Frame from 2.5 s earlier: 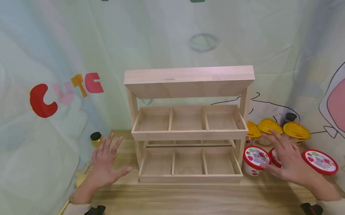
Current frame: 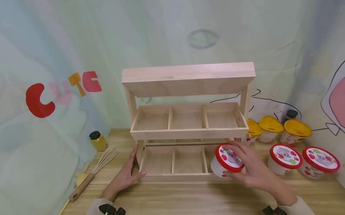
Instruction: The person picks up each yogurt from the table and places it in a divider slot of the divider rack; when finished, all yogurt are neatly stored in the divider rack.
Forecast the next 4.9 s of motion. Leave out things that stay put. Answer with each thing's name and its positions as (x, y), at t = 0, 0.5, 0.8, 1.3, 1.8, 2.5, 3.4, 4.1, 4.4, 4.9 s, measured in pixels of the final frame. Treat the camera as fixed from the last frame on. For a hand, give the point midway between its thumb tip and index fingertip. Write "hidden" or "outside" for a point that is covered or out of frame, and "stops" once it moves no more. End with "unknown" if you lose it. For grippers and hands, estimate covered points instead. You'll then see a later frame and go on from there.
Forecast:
red-lidded yogurt cup: (227, 160) (201, 162) (187, 160) (171, 157) (159, 154) (156, 157) stops
right hand: (217, 159) (191, 162) (177, 161) (161, 159) (150, 156) (148, 159) (201, 159) (240, 151) (253, 148) (261, 151)

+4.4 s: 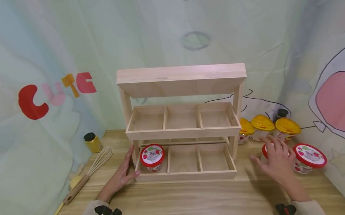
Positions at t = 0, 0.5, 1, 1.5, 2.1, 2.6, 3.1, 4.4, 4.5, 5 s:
red-lidded yogurt cup: (275, 156) (274, 155) (272, 154) (259, 156) (232, 158) (209, 156) (198, 154) (183, 157) stops
right hand: (246, 146) (253, 149) (255, 149) (244, 152) (216, 157) (195, 155) (185, 152) (191, 161) (197, 161) (227, 154)

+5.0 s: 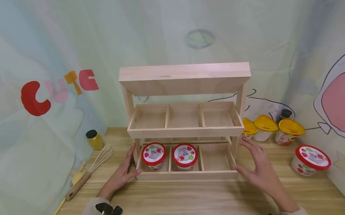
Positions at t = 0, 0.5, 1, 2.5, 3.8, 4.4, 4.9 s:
red-lidded yogurt cup: (310, 160) (310, 160) (311, 160) (301, 157) (249, 157) (225, 156) (215, 155)
right hand: (228, 154) (257, 147) (282, 143) (292, 149) (240, 155) (215, 155) (205, 157)

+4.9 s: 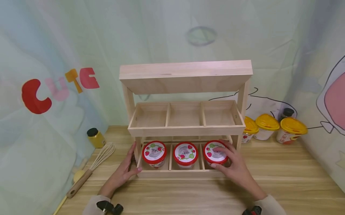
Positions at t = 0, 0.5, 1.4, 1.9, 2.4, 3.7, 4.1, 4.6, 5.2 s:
yellow-lidded yogurt cup: (249, 130) (249, 130) (249, 130) (249, 128) (248, 128) (261, 122) (264, 120) (264, 115) (253, 102)
right hand: (206, 156) (210, 153) (242, 130) (237, 125) (233, 130) (249, 119) (253, 117) (252, 112) (240, 102)

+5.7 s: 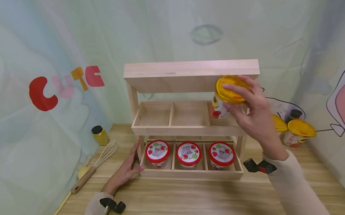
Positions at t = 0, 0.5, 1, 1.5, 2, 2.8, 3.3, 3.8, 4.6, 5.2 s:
yellow-lidded yogurt cup: (229, 97) (200, 101) (174, 103) (160, 105) (152, 109) stops
right hand: (218, 97) (190, 101) (163, 104) (148, 106) (139, 112) (167, 112) (197, 113) (226, 108) (258, 110) (261, 115)

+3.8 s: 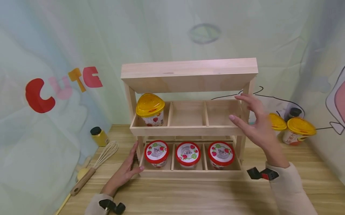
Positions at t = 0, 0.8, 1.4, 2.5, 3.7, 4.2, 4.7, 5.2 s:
yellow-lidded yogurt cup: (275, 124) (275, 124) (275, 124) (268, 126) (269, 124) (278, 113) hidden hidden
right hand: (225, 108) (257, 109) (260, 114) (249, 120) (252, 119) (256, 107) (253, 105) (232, 103)

